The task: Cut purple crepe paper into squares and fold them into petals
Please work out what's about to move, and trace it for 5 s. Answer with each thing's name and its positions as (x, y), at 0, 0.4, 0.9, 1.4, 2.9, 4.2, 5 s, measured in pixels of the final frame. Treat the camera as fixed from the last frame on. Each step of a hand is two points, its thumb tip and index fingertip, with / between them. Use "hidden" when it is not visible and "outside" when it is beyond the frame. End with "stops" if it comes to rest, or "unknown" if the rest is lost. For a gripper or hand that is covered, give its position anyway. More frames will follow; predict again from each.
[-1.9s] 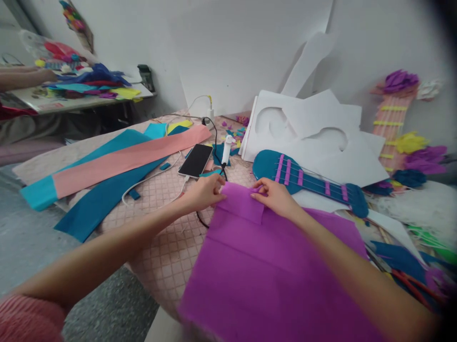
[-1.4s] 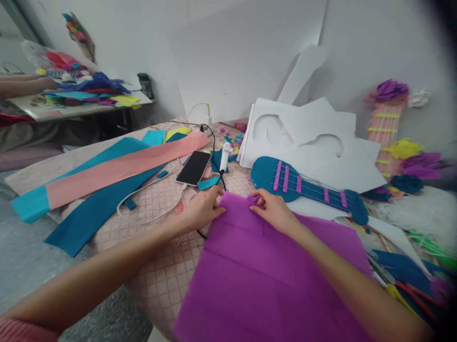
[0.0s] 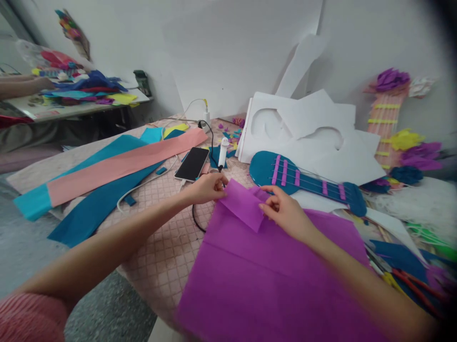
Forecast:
small purple crepe paper square: (244, 204) (242, 207) (255, 183) (286, 190) (328, 228) (259, 183) (269, 203)
left hand: (226, 195)/(228, 188) (222, 203)/(224, 187) (241, 185)/(242, 174) (264, 190)/(262, 184) (314, 234)/(316, 232) (262, 166)/(265, 163) (260, 224)/(258, 218)
right hand: (261, 205)/(259, 192) (259, 202)/(255, 191) (269, 177)/(267, 173) (309, 183)/(304, 179) (354, 225)/(351, 221) (305, 236)/(295, 238) (305, 207)/(300, 206)

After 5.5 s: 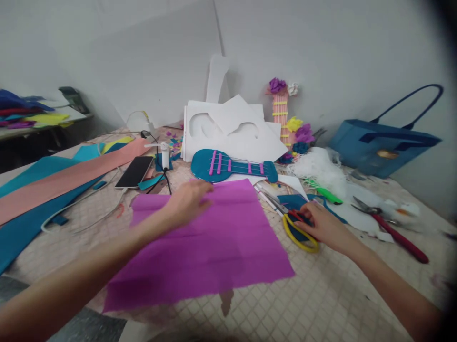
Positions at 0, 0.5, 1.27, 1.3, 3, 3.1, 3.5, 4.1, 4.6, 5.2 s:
large purple crepe paper sheet: (204, 242) (201, 237) (199, 243) (199, 243) (200, 266) (201, 267) (206, 269) stops
red and yellow scissors: (291, 220) (293, 222) (295, 221) (295, 221) (325, 255) (322, 257) (314, 248) (310, 243) (312, 246) (294, 221)
left hand: (208, 202)/(214, 196) (243, 288)/(239, 293) (235, 302)/(236, 306) (235, 303)/(236, 306) outside outside (221, 218)/(226, 215) (230, 205)/(232, 206) (226, 206)/(228, 206) (230, 207)/(231, 204)
right hand: (295, 221)/(300, 216) (292, 225)/(301, 217) (286, 253)/(277, 241) (284, 259)/(273, 244) (313, 258)/(317, 262) (311, 260)/(319, 273) (307, 244)/(307, 249) (302, 241)/(306, 245) (302, 244)/(304, 246) (276, 226)/(285, 218)

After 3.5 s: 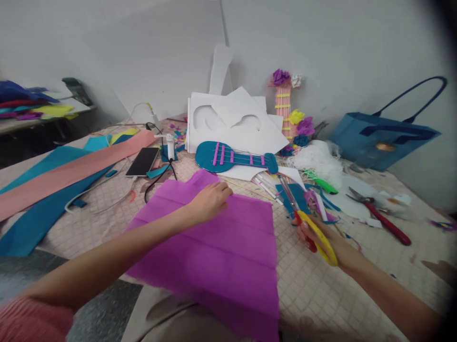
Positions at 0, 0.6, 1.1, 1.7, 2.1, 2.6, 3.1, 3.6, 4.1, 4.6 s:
large purple crepe paper sheet: (211, 247) (214, 247) (210, 248) (213, 247) (213, 257) (202, 260) (203, 258) (204, 239) (222, 207) (221, 205)
red and yellow scissors: (306, 226) (303, 222) (304, 224) (290, 205) (293, 225) (287, 223) (271, 224) (290, 237) (279, 242) (279, 233)
left hand: (224, 203)/(229, 200) (232, 192)/(234, 193) (229, 193)/(230, 194) (232, 193)/(233, 190) (198, 221)/(202, 225) (175, 203)/(177, 202) (179, 207)/(180, 209) (175, 170)/(177, 171) (235, 147)/(243, 141) (260, 320)/(259, 315)
right hand: (300, 223)/(301, 229) (296, 221)/(300, 226) (296, 223)/(298, 227) (274, 209)/(282, 203) (279, 230)/(286, 230) (276, 233)/(282, 220) (265, 231)/(267, 222) (275, 247)/(280, 242) (260, 246)/(268, 244) (260, 234)/(268, 233)

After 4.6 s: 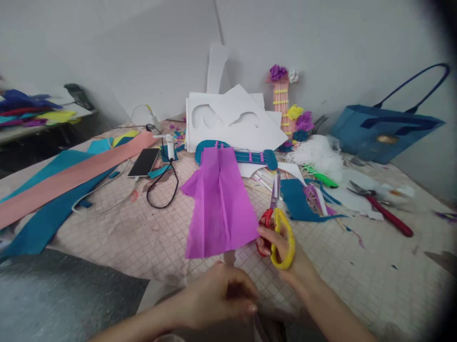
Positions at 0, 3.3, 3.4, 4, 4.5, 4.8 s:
red and yellow scissors: (275, 226) hidden (278, 312) (274, 312) (275, 313) (276, 317)
left hand: (258, 309)/(258, 306) (247, 243)/(247, 241) (246, 246)/(248, 246) (249, 249)/(256, 252) (247, 254)/(250, 256) (247, 256)/(250, 256)

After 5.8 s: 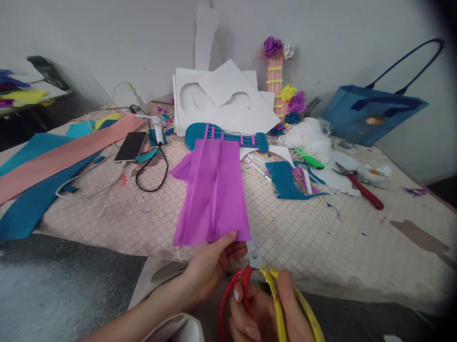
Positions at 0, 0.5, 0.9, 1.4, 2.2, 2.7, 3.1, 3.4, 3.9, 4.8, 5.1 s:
large purple crepe paper sheet: (215, 191) (215, 192) (214, 194) (214, 196) (214, 200) (214, 202) (213, 203) (214, 204) (213, 207) (214, 209) (215, 211)
red and yellow scissors: (258, 276) (257, 275) (258, 272) (256, 271) (256, 268) (255, 267) (254, 265) (253, 262) (252, 258) (253, 254) (255, 250)
left hand: (237, 235)/(238, 237) (238, 237)/(238, 239) (238, 239)/(240, 243) (237, 242)/(239, 252) (236, 248)/(238, 262) (235, 250)/(234, 265) (229, 254)/(228, 259) (229, 255)/(226, 265) (226, 259)/(221, 265) (221, 264)/(215, 275) (223, 266)/(215, 282)
right hand: (276, 269)/(240, 301) (273, 272)/(246, 306) (277, 267)/(245, 301) (272, 267)/(246, 300) (270, 261)/(244, 294) (270, 259)/(243, 288) (268, 261)/(242, 287) (264, 257)/(236, 283) (265, 254)/(239, 282) (263, 247)/(243, 280) (265, 244)/(240, 276)

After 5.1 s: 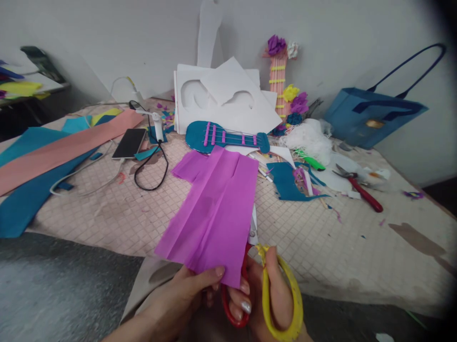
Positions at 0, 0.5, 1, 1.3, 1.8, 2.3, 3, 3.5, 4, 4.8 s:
large purple crepe paper sheet: (216, 212) (217, 212) (219, 215) (220, 218) (220, 220) (220, 222) (219, 224) (217, 229) (216, 231) (216, 234)
red and yellow scissors: (257, 253) (257, 252) (259, 249) (262, 244) (263, 239) (264, 235) (264, 230) (266, 226) (268, 221) (274, 213)
left hand: (224, 268)/(216, 285) (225, 270)/(216, 288) (223, 272)/(211, 289) (223, 276)/(211, 289) (221, 278)/(210, 291) (220, 280)/(208, 293) (219, 284)/(206, 298) (217, 287)/(202, 303) (211, 289)/(198, 303) (200, 298)/(185, 314)
right hand: (267, 246)/(242, 279) (267, 245)/(247, 285) (269, 241)/(248, 272) (274, 237)/(249, 264) (274, 232)/(253, 266) (276, 225)/(255, 253) (274, 221)/(256, 248) (275, 215)/(258, 242) (277, 212)/(260, 240) (283, 203)/(266, 230)

